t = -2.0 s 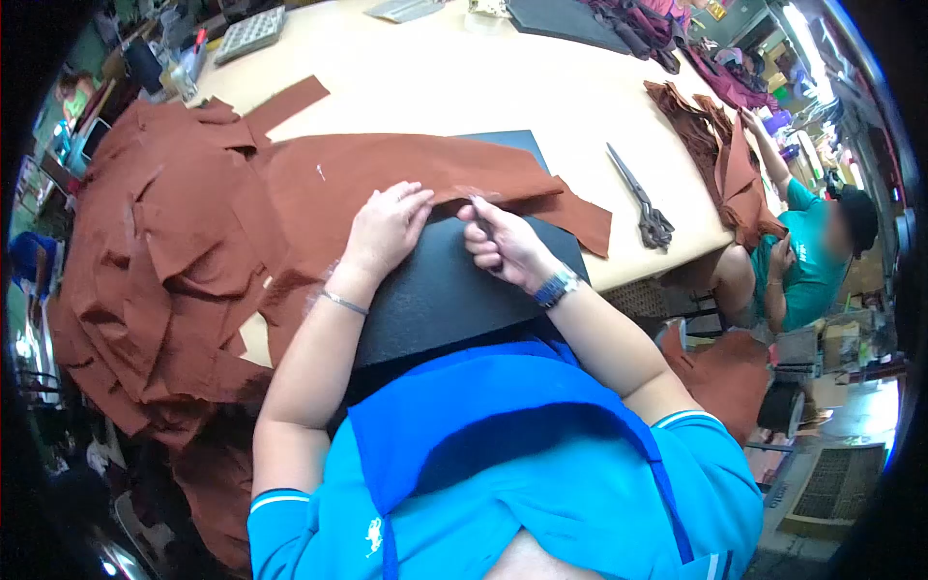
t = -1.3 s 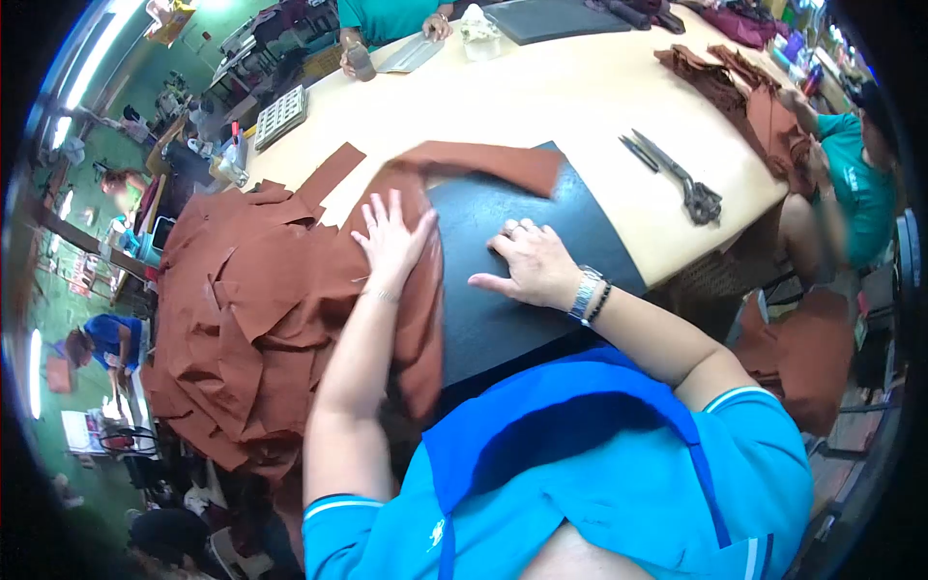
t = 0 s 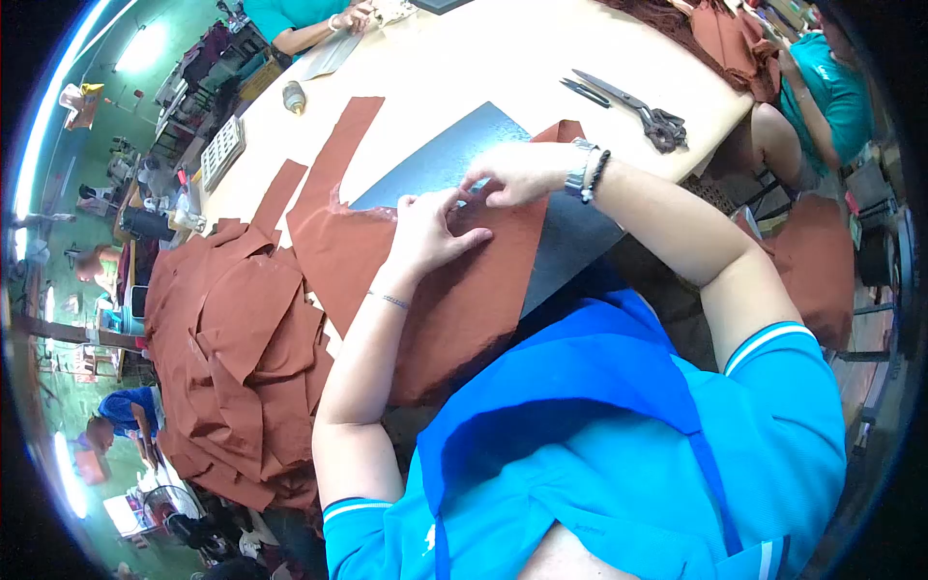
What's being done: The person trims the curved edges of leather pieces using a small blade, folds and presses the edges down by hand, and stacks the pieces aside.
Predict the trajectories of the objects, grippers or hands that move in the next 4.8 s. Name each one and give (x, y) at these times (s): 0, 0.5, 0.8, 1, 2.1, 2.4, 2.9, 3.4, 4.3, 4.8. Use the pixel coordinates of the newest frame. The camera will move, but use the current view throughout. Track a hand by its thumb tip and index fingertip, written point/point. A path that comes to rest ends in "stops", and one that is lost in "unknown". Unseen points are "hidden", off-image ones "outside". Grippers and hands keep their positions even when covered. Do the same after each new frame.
brown leather piece with curved cutout: (450, 290) (451, 282) (447, 284) (446, 286) (433, 278) (429, 276) (495, 261) (498, 262) (494, 268) (490, 285)
left hand: (487, 233)/(469, 207) (434, 220)/(448, 213) (429, 226)/(450, 216) (426, 225)/(447, 217) (394, 219)/(396, 206) (385, 269)/(371, 247) (476, 282)/(441, 249) (441, 263)/(428, 247) (436, 279)/(426, 258) (437, 279)/(414, 252)
right hand: (486, 191)/(467, 183) (494, 200)/(484, 199) (490, 216)/(470, 203) (483, 220)/(464, 205) (496, 226)/(484, 216) (512, 204)/(508, 197) (488, 202)/(475, 181) (479, 203)/(455, 190) (474, 206)/(450, 189) (445, 256)/(412, 248)

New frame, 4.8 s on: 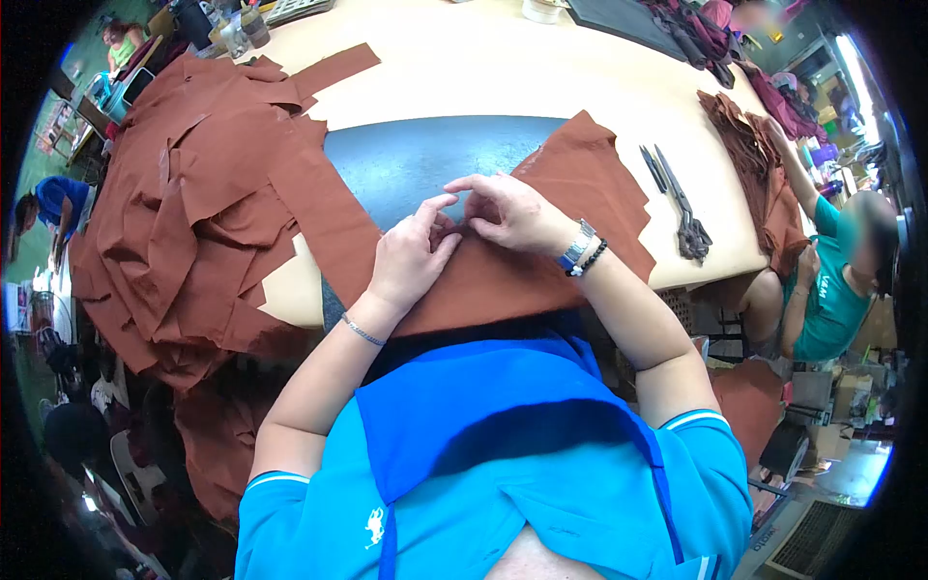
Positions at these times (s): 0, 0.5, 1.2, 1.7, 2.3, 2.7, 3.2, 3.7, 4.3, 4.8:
brown leather piece with curved cutout: (500, 273) (502, 288) (495, 260) (507, 262) (492, 248) (486, 285) (467, 298) (456, 305) stops
left hand: (454, 237)/(451, 200) (452, 261)/(446, 260) (442, 240)/(433, 229) (463, 219)/(464, 210) (458, 225)/(464, 215) (446, 230)/(451, 220) (413, 252)/(417, 242) (394, 251)/(395, 245) (380, 255)/(393, 250) (379, 253)/(391, 249)
right hand: (476, 221)/(452, 195) (494, 238)/(479, 239) (517, 261)/(514, 236) (521, 203)/(514, 183) (488, 264)/(489, 197) (470, 258)/(471, 212) (455, 276)/(455, 220) (441, 286)/(441, 227) (439, 288)/(425, 235) (439, 287)/(418, 233)

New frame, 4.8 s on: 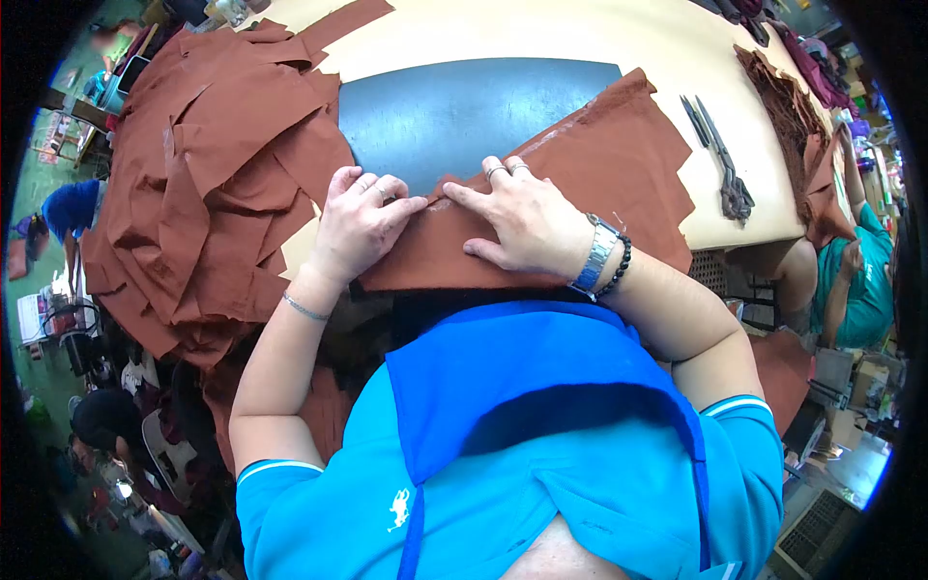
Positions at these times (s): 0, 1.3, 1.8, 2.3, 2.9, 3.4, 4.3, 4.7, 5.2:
brown leather piece with curved cutout: (486, 267) (460, 250) (455, 245) (454, 249) (461, 240) (462, 240) (256, 340) (193, 480) (267, 425)
left hand: (406, 209)/(419, 204) (378, 201)/(391, 197) (379, 200)/(390, 195) (401, 213)/(402, 198) (409, 264)/(362, 221) (362, 260)/(338, 266) (83, 423)/(87, 398) unknown
right hand: (473, 244)/(448, 185) (472, 243)/(437, 196) (470, 244)/(423, 196) (467, 248)/(443, 198) (460, 261)/(455, 197) (483, 239)/(488, 191) (492, 139)/(488, 118) (497, 144)/(494, 128) (494, 148)/(492, 131)

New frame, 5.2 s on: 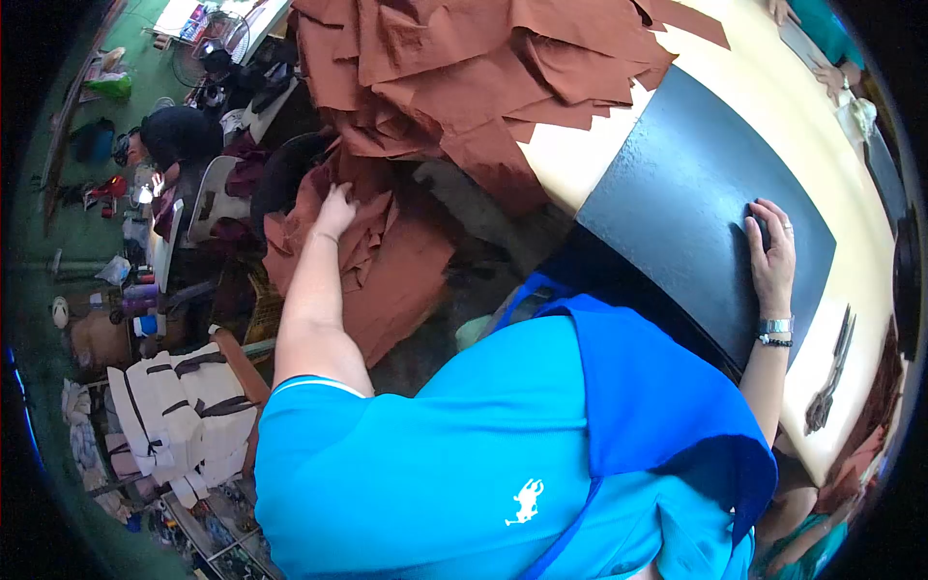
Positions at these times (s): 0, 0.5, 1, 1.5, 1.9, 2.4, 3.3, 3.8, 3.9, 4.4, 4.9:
brown leather piece with curved cutout: (341, 246) (332, 224) (348, 219) (347, 222) (349, 210) (358, 227) (350, 228) (351, 225) (363, 224) (346, 218) (346, 218)
brown leather piece with curved cutout: hidden hidden hidden hidden hidden hidden hidden hidden hidden (496, 9) outside
left hand: (353, 194)/(344, 179) (365, 248)/(359, 236) (351, 230)/(323, 227) (317, 230)/(291, 220) (359, 232)/(340, 222) (362, 232)/(349, 203) (338, 243)/(328, 245) (292, 199)/(276, 196) (328, 205)/(309, 201) (363, 204)/(355, 197) (536, 20)/outside

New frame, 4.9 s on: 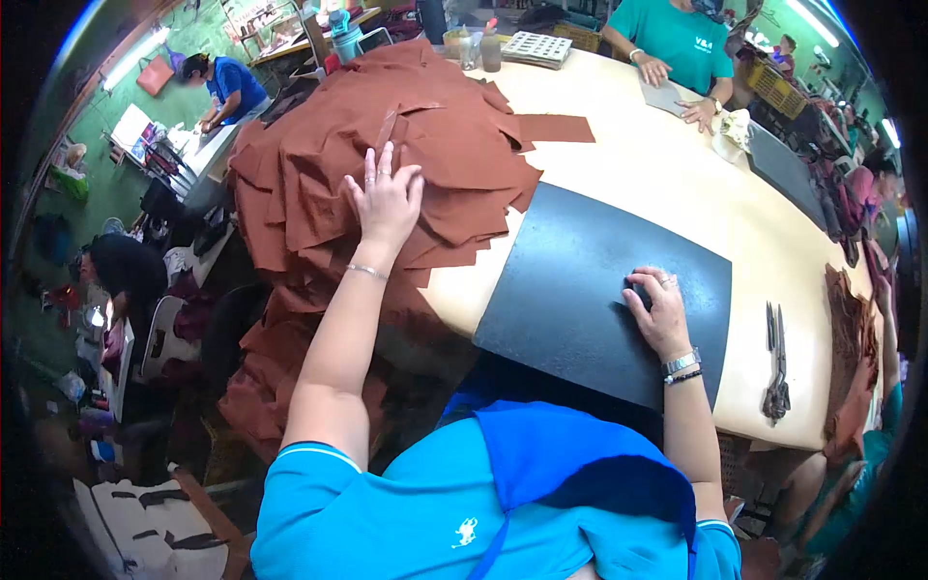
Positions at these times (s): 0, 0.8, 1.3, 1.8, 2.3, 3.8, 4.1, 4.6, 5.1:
brown leather piece with curved cutout: (399, 145) (621, 275) (662, 247) (649, 246) (662, 248) (654, 256) (660, 254) (679, 241) (633, 230)
small black thread snips: (770, 326) (770, 326) (766, 333) (763, 339) (697, 325) (636, 313) (636, 312) (729, 286) (787, 315)
left hand: (418, 180)/(409, 160) (589, 407)/(590, 410) (559, 300)/(555, 301) (558, 273)/(539, 254) (583, 275)/(583, 245) (580, 291)/(584, 242) (580, 292)/(584, 244) (622, 265)/(629, 230) (559, 278)/(548, 234)
right hand: (628, 294)/(634, 281) (693, 267)/(705, 247) (769, 245)/(773, 242) (762, 344)/(767, 341) (715, 308)/(686, 311) (640, 296)/(616, 309) (637, 297)/(617, 310) (716, 306)/(733, 288) (778, 328)/(793, 310)

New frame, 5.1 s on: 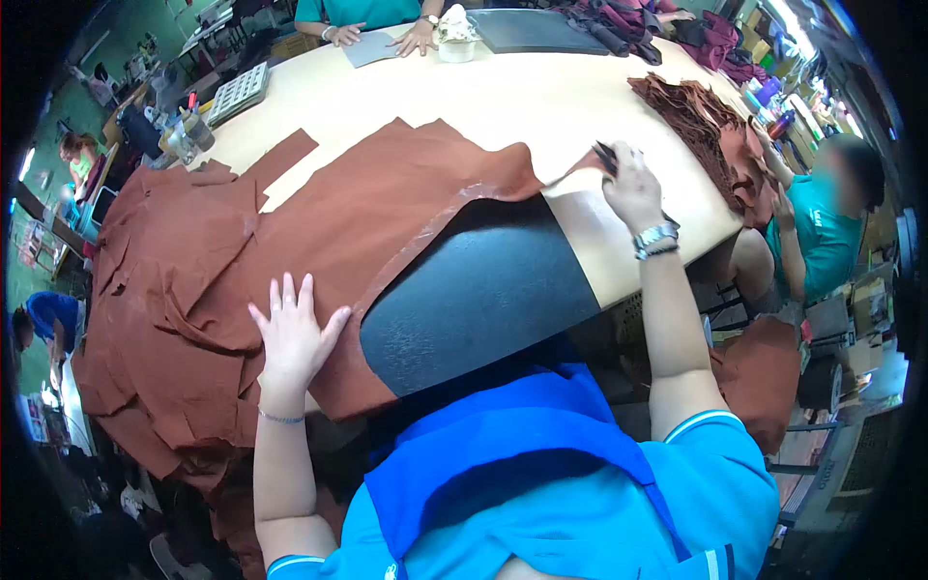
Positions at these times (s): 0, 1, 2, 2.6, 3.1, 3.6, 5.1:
brown leather piece with curved cutout: (377, 210) (369, 199) (376, 192) (358, 178) (342, 239) (390, 268) (421, 300)
small black thread snips: (606, 157) (480, 229) (473, 230) (563, 209) (627, 196) stops
left hand: (346, 307)/(312, 275) (426, 231)/(420, 231) (428, 235)/(422, 234) (381, 243)/(352, 205) (393, 308)/(348, 256) (493, 294)/(484, 257) (472, 249)/(489, 254)
right hand: (606, 175)/(610, 147) (481, 214)/(463, 229) (474, 216)/(459, 233) (578, 188)/(585, 171) (523, 270)/(526, 248) (596, 205)/(588, 197) (544, 272)/(533, 264)

